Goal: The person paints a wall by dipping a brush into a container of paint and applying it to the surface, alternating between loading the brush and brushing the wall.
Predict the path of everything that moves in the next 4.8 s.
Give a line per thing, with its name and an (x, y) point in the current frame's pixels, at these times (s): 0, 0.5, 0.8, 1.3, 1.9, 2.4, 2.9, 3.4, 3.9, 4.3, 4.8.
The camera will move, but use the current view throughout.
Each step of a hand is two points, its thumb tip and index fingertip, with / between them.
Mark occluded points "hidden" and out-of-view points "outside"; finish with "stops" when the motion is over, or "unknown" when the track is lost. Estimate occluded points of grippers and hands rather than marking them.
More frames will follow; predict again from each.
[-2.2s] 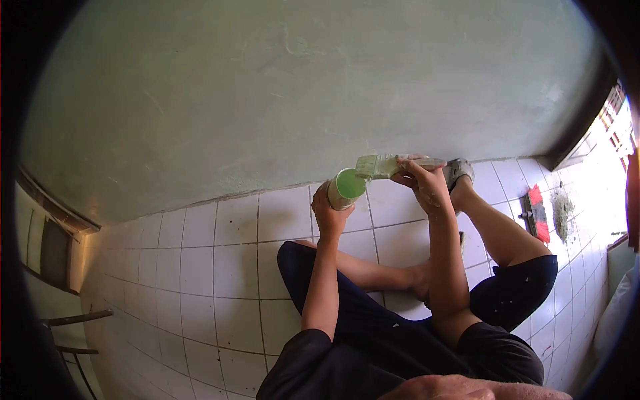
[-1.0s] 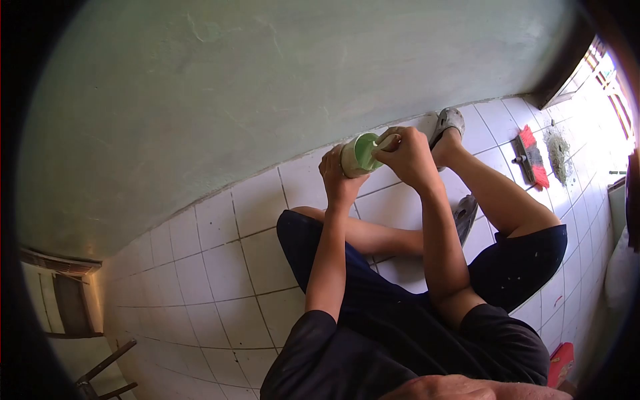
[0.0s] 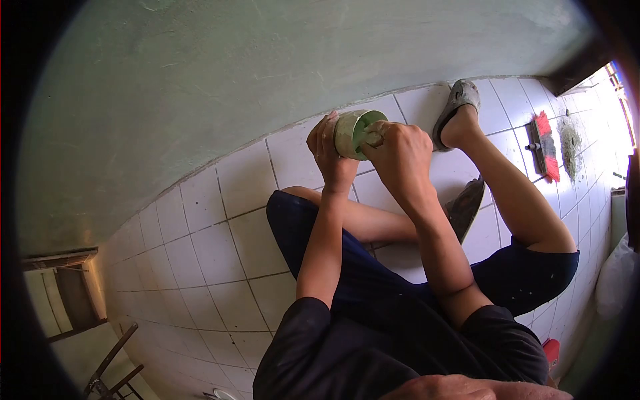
paint cup with green interior: (358, 134) (351, 132) (352, 127) (353, 122) (356, 123) (359, 128) (359, 128) (368, 133) (370, 133) (366, 132) (363, 131)
paintbrush: (369, 137) (372, 133) (381, 121) (362, 117) (366, 115) (378, 118) (398, 107) (393, 119) (385, 117) (383, 114) (410, 101)
left hand: (359, 133)/(336, 117) (359, 134)/(335, 116) (368, 137)/(334, 115) (364, 142)/(337, 115) (366, 145)/(342, 115) (364, 151)/(343, 120) (365, 150)/(342, 118) (371, 155)/(351, 119) (378, 159)/(360, 124) (373, 158)/(355, 122) (378, 155)/(354, 119)
right hand: (369, 145)/(374, 132) (378, 142)/(380, 128) (392, 126)/(393, 111) (383, 134)/(367, 121) (386, 131)/(369, 119) (387, 123)/(383, 110) (417, 108)/(421, 94) (415, 119)/(413, 105) (399, 125)/(397, 110) (398, 118)/(397, 106) (437, 93)/(435, 86)

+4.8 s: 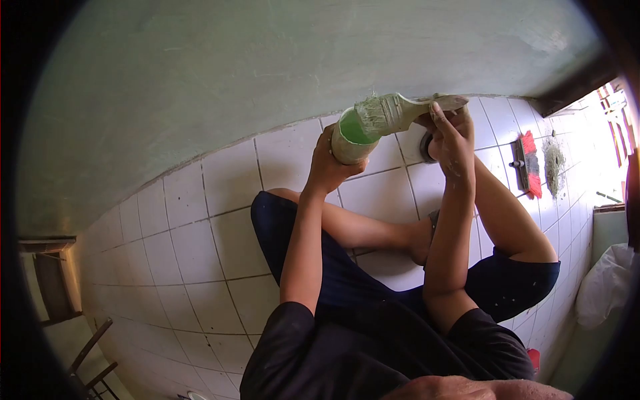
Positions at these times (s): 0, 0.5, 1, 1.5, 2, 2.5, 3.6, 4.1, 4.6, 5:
paint cup with green interior: (355, 137) (353, 126) (322, 125) (315, 123) (294, 118) (272, 121) (264, 124) (253, 129) (262, 126) (253, 130)
paintbrush: (405, 111) (389, 111) (367, 111) (357, 111) (410, 95) (335, 109) (431, 82) (313, 109) (422, 75) (344, 98)
left hand: (367, 162)/(347, 125) (370, 153)/(347, 120) (344, 147)/(317, 119) (340, 143)/(310, 119) (325, 130)/(287, 117) (303, 126)/(264, 120) (296, 124)/(256, 125) (285, 125)/(247, 131) (292, 127)/(253, 130) (285, 127)/(247, 134)
right hand: (432, 105)/(430, 99) (420, 113)/(411, 111) (406, 120)/(390, 115) (373, 141)/(368, 126) (403, 107)/(407, 100) (345, 123)/(345, 116) (430, 94)/(430, 89) (328, 121)/(325, 115) (414, 83)/(417, 79) (351, 112)/(350, 107)

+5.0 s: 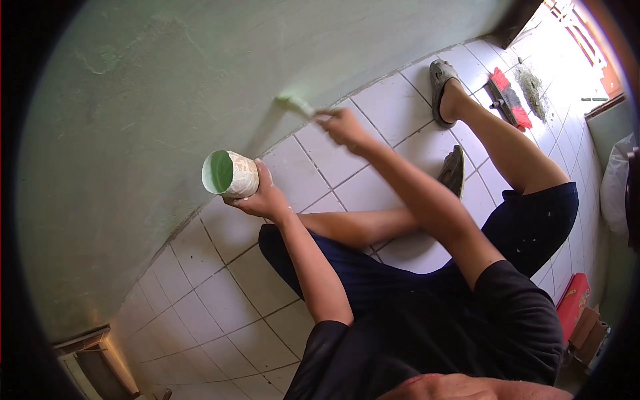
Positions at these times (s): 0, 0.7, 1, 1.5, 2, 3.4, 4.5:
paint cup with green interior: (230, 174) (235, 170) (232, 172) (228, 179) (236, 170) (239, 168) (247, 162)
paintbrush: (304, 109) (291, 130) (359, 66) (280, 110) (369, 41) (424, 17) (261, 69)
left hand: (258, 160)/(226, 180) (265, 154)/(230, 175) (261, 157)/(227, 179) (256, 161)/(226, 184) (264, 155)/(231, 176) (268, 157)/(232, 176) (274, 154)/(236, 170)
right hand: (316, 120)/(313, 115) (303, 138)/(301, 133) (365, 76)/(362, 73) (294, 115)/(293, 111) (368, 53)/(365, 48) (408, 21)/(404, 21) (284, 83)/(278, 78)

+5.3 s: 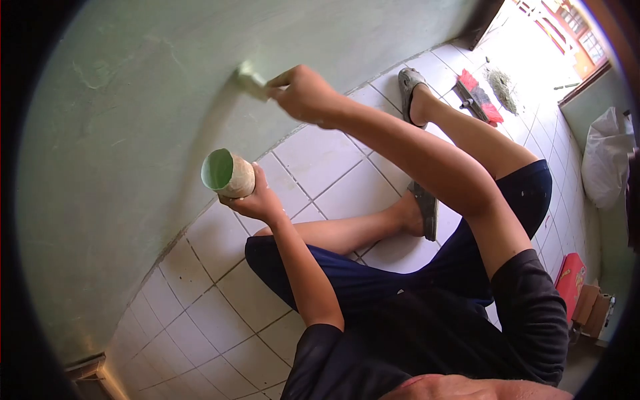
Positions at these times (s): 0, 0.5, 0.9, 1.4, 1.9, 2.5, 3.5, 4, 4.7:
paint cup with green interior: (228, 174) (236, 166) (252, 156) (257, 155) (259, 155) (254, 157) (312, 152) (327, 156) (334, 162)
paintbrush: (257, 86) (400, 7) (232, 93) (402, 3) (285, 39) (344, 13) (340, 114) (351, 144) (340, 151)
left hand: (255, 165)/(221, 182) (264, 162)/(227, 173) (280, 156)/(240, 161) (284, 158)/(244, 158) (287, 158)/(248, 157) (282, 158)/(242, 159) (326, 164)/(295, 142) (336, 171)/(307, 141) (349, 175)/(318, 143)
right hand: (278, 85)/(274, 82) (387, 16)/(386, 20) (263, 93)/(254, 91) (386, 7)/(390, 12) (304, 45)/(305, 46) (347, 24)/(350, 28) (364, 109)/(358, 109) (381, 129)/(384, 128) (353, 147)/(345, 142)

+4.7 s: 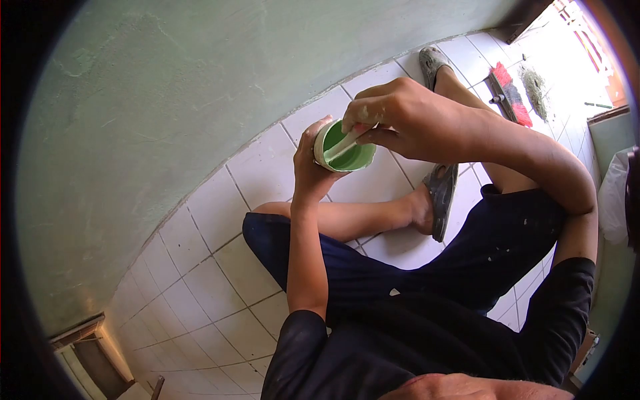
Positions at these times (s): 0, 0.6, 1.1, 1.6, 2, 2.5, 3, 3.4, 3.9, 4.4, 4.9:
paint cup with green interior: (344, 146) (348, 148) (346, 145) (342, 138) (335, 133) (330, 132) stops
paintbrush: (347, 141) (343, 150) (344, 151) (340, 128) (334, 121) (327, 122) (329, 126) (330, 124) (327, 124) stops
right hand: (363, 138)/(354, 131) (367, 148)/(356, 141) (366, 143)/(358, 139) (355, 129)/(358, 121) (363, 133)/(355, 125) (362, 142)/(342, 130) (362, 141)/(351, 133) (362, 139)/(349, 129) (359, 149)/(344, 133) (359, 154)/(343, 136) (355, 150)/(346, 138)

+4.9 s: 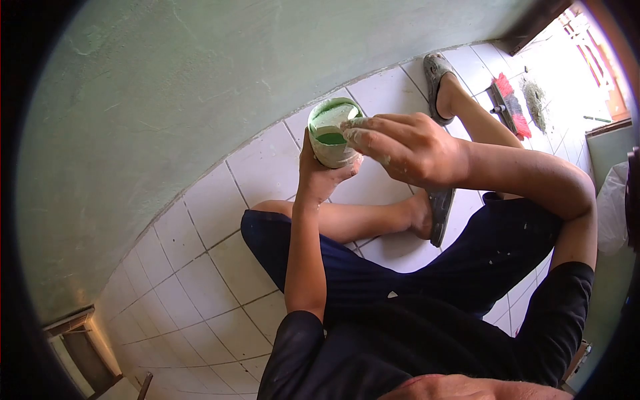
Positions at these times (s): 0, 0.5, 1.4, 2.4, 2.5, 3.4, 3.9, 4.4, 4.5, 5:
paint cup with green interior: (336, 133) (342, 136) (343, 137) (340, 138) (336, 135) (383, 125) (350, 70) (326, 93) stops
paintbrush: (337, 123) (349, 115) (349, 111) (361, 81) (359, 80) (442, 66) (406, 18) (366, 54) (373, 48) outside
left hand: (363, 162)/(334, 124) (362, 163)/(335, 123) (363, 165)/(337, 125) (362, 161)/(330, 122) (361, 159)/(327, 121) (422, 153)/(379, 112) (385, 104)/(340, 65) (354, 111)/(319, 84) (355, 111)/(320, 85) (353, 114)/(319, 90)
right hand: (366, 151)/(360, 138) (369, 118)/(369, 106) (366, 110)/(367, 98) (393, 40)/(386, 45) (393, 40)/(388, 46) (468, 50)/(452, 50) (434, 14)/(425, 12) (379, 51)/(375, 47) (385, 48)/(379, 44) outside

